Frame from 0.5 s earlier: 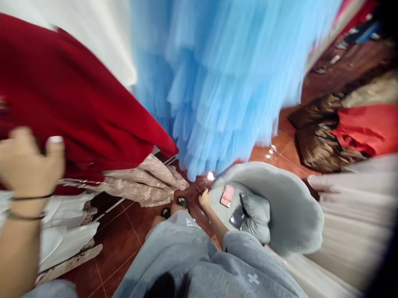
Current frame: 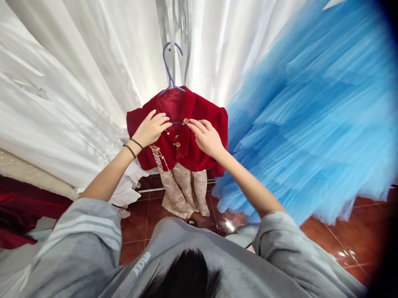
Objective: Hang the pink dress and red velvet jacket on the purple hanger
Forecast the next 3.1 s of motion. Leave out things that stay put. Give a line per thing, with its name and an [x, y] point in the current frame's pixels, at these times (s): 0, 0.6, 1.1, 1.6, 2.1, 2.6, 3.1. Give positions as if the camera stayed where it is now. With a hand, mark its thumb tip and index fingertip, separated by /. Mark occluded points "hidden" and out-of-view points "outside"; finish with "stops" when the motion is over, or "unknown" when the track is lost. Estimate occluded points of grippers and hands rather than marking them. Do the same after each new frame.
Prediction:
left hand: [162, 131]/[172, 129] [175, 109]/[171, 112] [164, 118]/[170, 117] [155, 156]/[150, 152] [164, 169]/[163, 169] [166, 130]/[172, 123] [171, 117]/[172, 121]
right hand: [196, 135]/[186, 127] [181, 133]/[184, 132] [178, 127]/[172, 120] unknown

